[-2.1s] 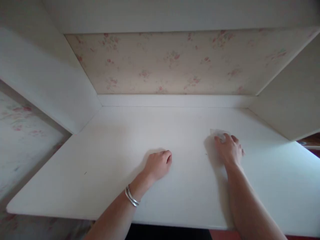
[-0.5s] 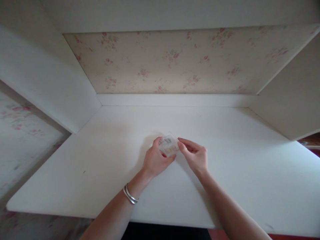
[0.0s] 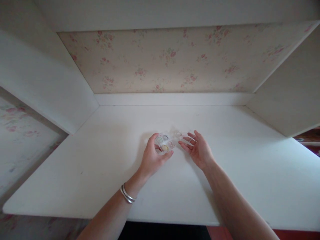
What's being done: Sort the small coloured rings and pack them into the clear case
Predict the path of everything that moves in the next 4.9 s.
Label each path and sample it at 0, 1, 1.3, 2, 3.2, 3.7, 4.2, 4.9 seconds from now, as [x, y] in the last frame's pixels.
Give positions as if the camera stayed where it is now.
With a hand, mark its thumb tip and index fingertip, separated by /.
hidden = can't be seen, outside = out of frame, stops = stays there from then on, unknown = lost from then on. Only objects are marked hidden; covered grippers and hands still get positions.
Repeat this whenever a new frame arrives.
clear plastic case: [182, 139] [176, 144] [174, 138] [173, 138] [171, 145] [168, 145] [174, 148] [172, 139]
clear plastic inner tray: [164, 143] [164, 144] [145, 132] [121, 117] [163, 142] [164, 143] hidden hidden
bunch of small coloured rings: [165, 143] [165, 144] [145, 131] [127, 122] stops
left hand: [172, 151]/[158, 134] [172, 152]/[160, 134] [151, 137]/[140, 124] [122, 122]/[123, 108] [170, 153]/[162, 133] [165, 140]/[162, 134] [170, 145]/[165, 135] [170, 143]/[170, 142]
right hand: [196, 131]/[189, 134] [182, 139]/[174, 138] [185, 136]/[177, 136] [183, 136]/[177, 137] [169, 151]/[170, 139] [174, 145]/[172, 139] [182, 138]/[176, 138] [179, 140]/[175, 135]

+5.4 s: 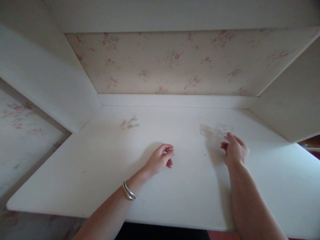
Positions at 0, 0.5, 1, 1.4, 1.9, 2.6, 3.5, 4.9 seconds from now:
clear plastic case: [223, 133] [218, 136] stops
left hand: [174, 151]/[173, 149] [175, 153]/[175, 151] [170, 150]/[170, 149] [133, 130]/[126, 124] [136, 118]/[137, 115] [131, 124]/[128, 116] [125, 115]/[125, 117] [162, 129]/[165, 127]
right hand: [227, 133]/[227, 134] [225, 136]/[227, 138] [233, 139]/[232, 135] [172, 150]/[166, 151] [176, 147]/[170, 148] stops

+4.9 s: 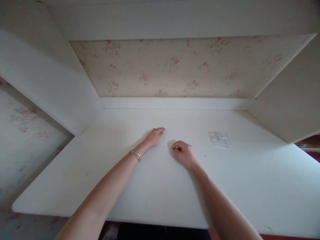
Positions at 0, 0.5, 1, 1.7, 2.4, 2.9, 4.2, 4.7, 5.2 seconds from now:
left hand: [163, 131]/[166, 129] [154, 139]/[156, 140] [158, 147]/[162, 144] [161, 147]/[162, 141] [159, 146]/[159, 147] [156, 144]/[155, 148] [154, 147]/[155, 146] [154, 146]/[156, 142] [154, 147]/[155, 148]
right hand: [176, 149]/[171, 149] [175, 147]/[172, 147] [165, 145]/[163, 141] [168, 144]/[167, 140] [169, 144]/[168, 142] [169, 144]/[169, 146] [155, 159]/[154, 161] [162, 149]/[161, 143] [163, 149]/[162, 148]

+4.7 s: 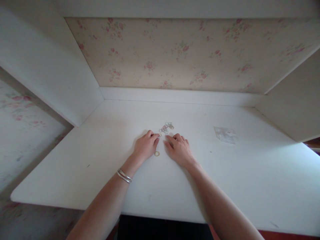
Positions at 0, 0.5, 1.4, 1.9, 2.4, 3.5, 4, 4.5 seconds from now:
small yellow ring: [157, 154] [157, 154] [157, 154] [157, 153] [157, 153] [156, 147] stops
left hand: [158, 139]/[160, 136] [158, 141]/[159, 141] [158, 153]/[158, 156] [156, 157]/[157, 152] [156, 155]/[158, 153] [155, 148]/[157, 146] [156, 147]/[157, 144] [154, 144]/[155, 144]
right hand: [166, 143]/[165, 137] [168, 143]/[166, 142] [169, 143]/[166, 142] [163, 154]/[160, 152] [161, 154]/[159, 154] [173, 139]/[169, 135] [173, 139]/[171, 141] [166, 147]/[163, 148]

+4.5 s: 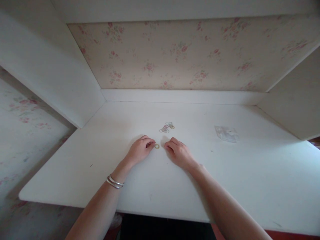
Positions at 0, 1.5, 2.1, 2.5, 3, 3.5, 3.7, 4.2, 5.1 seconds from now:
left hand: [154, 143]/[156, 144] [164, 144]/[164, 146] [156, 139]/[157, 141] stops
right hand: [167, 146]/[164, 148] [178, 135]/[175, 137] [166, 150]/[164, 142] [165, 149]/[163, 146] [167, 149]/[163, 143] [165, 147]/[163, 143] [166, 148]/[166, 147] [167, 148]/[166, 148] [168, 136]/[165, 132]

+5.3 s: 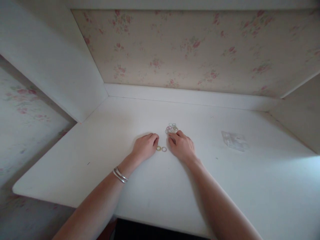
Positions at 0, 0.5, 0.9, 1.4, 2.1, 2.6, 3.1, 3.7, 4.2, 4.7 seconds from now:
right hand: [170, 138]/[168, 135] [172, 137]/[170, 139] [170, 145]/[168, 146] [168, 148]/[165, 149] [166, 151]/[163, 152] [175, 146]/[171, 145] [173, 147]/[171, 148] [174, 148]/[172, 150] [172, 151]/[170, 153] [177, 140]/[175, 141]

